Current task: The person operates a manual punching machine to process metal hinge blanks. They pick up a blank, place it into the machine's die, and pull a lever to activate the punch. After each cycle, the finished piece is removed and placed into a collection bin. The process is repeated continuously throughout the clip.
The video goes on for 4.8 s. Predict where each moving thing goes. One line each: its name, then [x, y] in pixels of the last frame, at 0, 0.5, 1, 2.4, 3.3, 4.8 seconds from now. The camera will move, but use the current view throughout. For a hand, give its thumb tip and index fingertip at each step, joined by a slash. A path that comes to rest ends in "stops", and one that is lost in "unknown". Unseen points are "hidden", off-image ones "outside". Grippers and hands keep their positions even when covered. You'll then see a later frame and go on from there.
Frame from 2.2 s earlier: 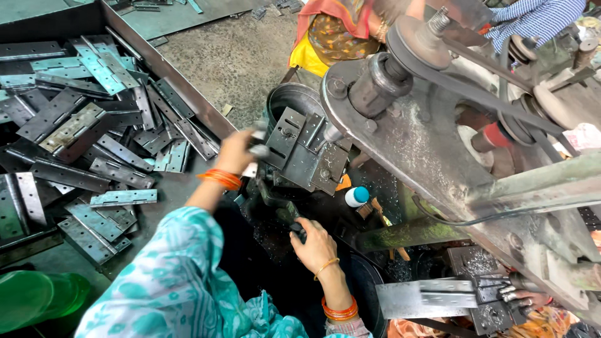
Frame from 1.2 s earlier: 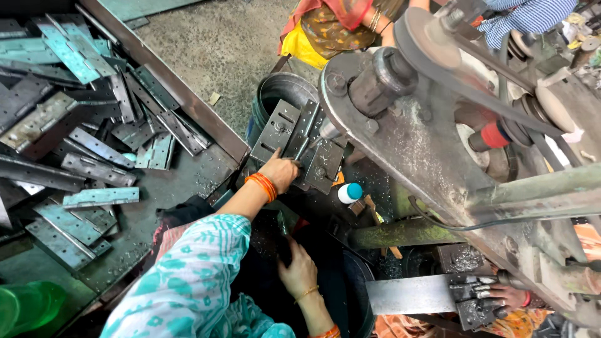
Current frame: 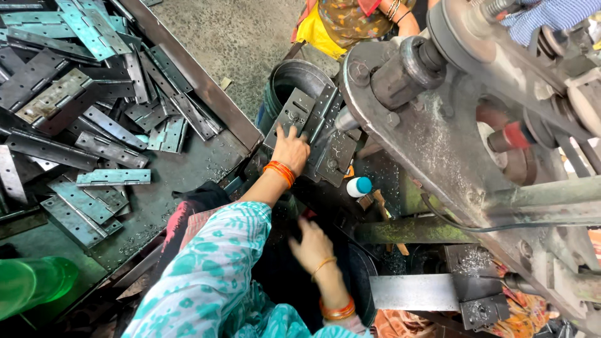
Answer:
bent metal lever with black grip: [293, 214] [297, 208] [291, 223] [296, 210] [304, 215] [289, 227]
dark steel hinge: [321, 118] [320, 128] [325, 126] [318, 146] [334, 162] [322, 131]
left hand: [299, 156]/[302, 150] [307, 150]/[307, 147] [308, 153]/[308, 146] [295, 179]/[296, 168] [299, 149]/[304, 128] [305, 155]/[304, 150]
right hand: [289, 241]/[298, 219] [295, 231]/[303, 213] [283, 249]/[292, 225] [294, 233]/[302, 214] [342, 184]/[349, 177] [279, 254]/[286, 230]

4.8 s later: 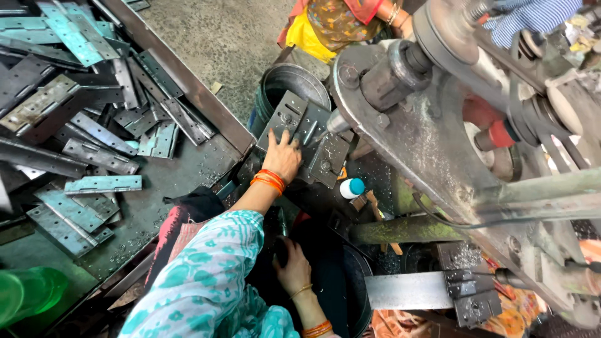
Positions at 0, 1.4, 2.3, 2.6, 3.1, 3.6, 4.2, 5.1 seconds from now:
bent metal lever with black grip: [283, 230] [289, 229] [283, 198] [284, 200] [283, 200] [283, 201] [284, 200] hidden
dark steel hinge: [311, 134] [319, 121] [314, 123] stops
shiny bluish steel hinge: [103, 184] [103, 184] [103, 183] [147, 188] [147, 210] [148, 207] [154, 199] [311, 178]
left hand: [295, 158]/[294, 153] [306, 152]/[306, 143] [134, 184]/[147, 167] [159, 193]/[167, 171] [171, 204]/[176, 189] [164, 204]/[156, 185] [157, 200]/[159, 179] [291, 151]/[273, 127]
right hand: [274, 257]/[280, 234] [280, 253]/[287, 231] [290, 226]/[294, 212] [290, 227]/[295, 212] [289, 229]/[294, 214] [288, 230]/[293, 215] [289, 231]/[294, 215] [289, 199]/[308, 172]

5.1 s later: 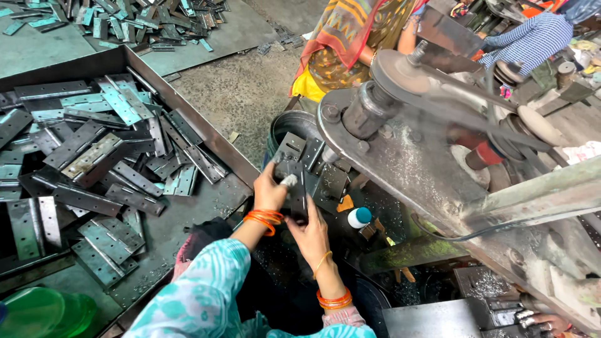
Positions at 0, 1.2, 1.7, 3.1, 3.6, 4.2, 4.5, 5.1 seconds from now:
bent metal lever with black grip: hidden hidden [299, 239] [287, 240] [283, 251] [283, 253] [289, 234] [285, 243]
shiny bluish steel hinge: [293, 191] [302, 194] [300, 187] [303, 165] [304, 162] [307, 156] stops
left hand: [290, 177]/[274, 158] [287, 182]/[278, 165] [289, 214]/[288, 193] [298, 182]/[297, 179] [299, 181]/[297, 178] [306, 176]/[304, 173] [305, 177]/[301, 172] [307, 172]/[305, 167]
right hand: [288, 219]/[305, 195] [311, 212]/[301, 205] [307, 223]/[306, 211] [284, 271]/[290, 248] [277, 281]/[287, 256] [275, 282]/[295, 249] [290, 269]/[307, 233] [279, 275]/[297, 244]

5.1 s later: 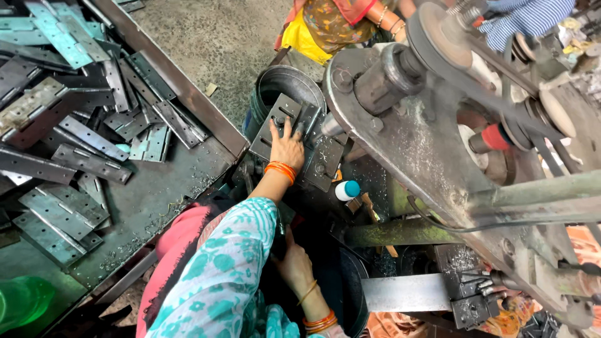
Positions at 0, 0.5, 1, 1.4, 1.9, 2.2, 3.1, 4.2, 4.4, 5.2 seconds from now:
bent metal lever with black grip: [281, 228] [278, 235] [285, 224] [292, 223] [293, 222] [293, 222] [294, 211] [281, 229] [285, 221] [285, 226]
shiny bluish steel hinge: [308, 127] [311, 125] [309, 131] [303, 151] [309, 155] [315, 166] [301, 151] [305, 140] [307, 136] [310, 126]
left hand: [303, 147]/[298, 139] [302, 145]/[298, 140] [298, 154]/[295, 148] [286, 187]/[287, 176] [296, 170]/[301, 157] [291, 155]/[297, 145] [287, 180]/[291, 160] [293, 161]/[292, 155] [296, 158]/[295, 154] [303, 152]/[298, 146]
right hand: [271, 258]/[290, 224] [265, 261]/[285, 230] [282, 249]/[295, 222] [284, 242]/[297, 217] [301, 219]/[317, 197] [333, 185]/[340, 174] [291, 225]/[302, 203] [275, 262]/[282, 235] [284, 246]/[290, 225] [278, 252]/[286, 233]

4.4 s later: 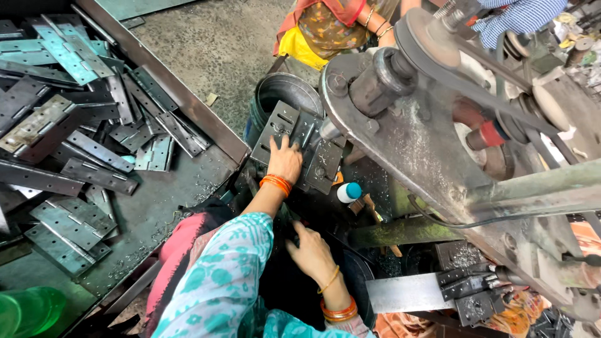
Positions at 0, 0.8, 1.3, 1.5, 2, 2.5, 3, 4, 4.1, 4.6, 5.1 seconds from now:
bent metal lever with black grip: [288, 222] [288, 226] [284, 224] [280, 214] [277, 208] [279, 208] [276, 210] [281, 212] [282, 213] [289, 219] [290, 216]
grey-green steel hinge: [74, 221] [74, 221] [74, 221] [74, 221] [85, 209] [151, 196] [146, 199] [143, 149] [207, 141] [310, 146] [313, 137]
left hand: [297, 159]/[295, 156] [304, 153]/[298, 147] [286, 146]/[284, 130] [220, 153]/[215, 138] [121, 212]/[74, 215] [183, 194]/[160, 189] [152, 190]/[131, 176] [148, 161]/[135, 143] [210, 151]/[199, 132] [284, 186]/[288, 172] [286, 169]/[299, 161]
right hand: [288, 246]/[294, 226] [283, 252]/[290, 233] [288, 244]/[292, 225] [293, 235]/[297, 218] [289, 233]/[295, 215] [290, 235]/[294, 215] [288, 237]/[292, 217] [280, 243]/[286, 221] [281, 243]/[287, 221] [285, 247]/[289, 222] [286, 247]/[290, 222]

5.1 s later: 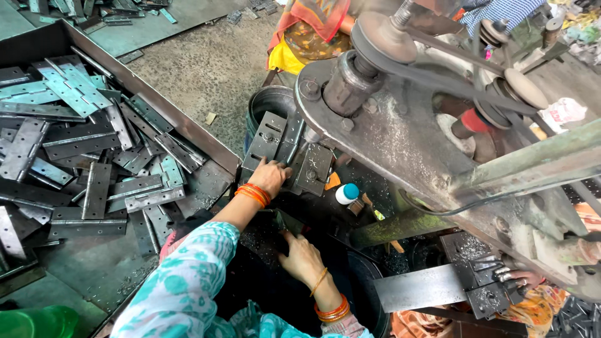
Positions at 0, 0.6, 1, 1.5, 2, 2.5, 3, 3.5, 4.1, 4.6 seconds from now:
bent metal lever with black grip: [279, 223] [281, 234] [278, 231] [276, 233] [272, 240] [281, 224] [278, 228] [279, 219] stops
grey-green steel hinge: [293, 146] [293, 142] [288, 144] [287, 144] [287, 139] [290, 136] [291, 131] [291, 152] [287, 161] [287, 166]
left hand: [277, 180]/[289, 171] [279, 178]/[285, 169] [279, 170]/[279, 165] [279, 169]/[278, 165] [285, 165]/[285, 165] [288, 162]/[285, 157] [287, 157]/[285, 154] [276, 192]/[273, 187] [276, 194]/[272, 189] [278, 181]/[282, 170]
right hand: [281, 255]/[284, 230] [279, 264]/[284, 240] [274, 260]/[277, 241] [272, 261]/[275, 241] [269, 268]/[271, 248] [283, 249]/[288, 229] [277, 258]/[281, 238] [280, 245]/[285, 227] [279, 244]/[285, 227] [279, 237]/[289, 219]

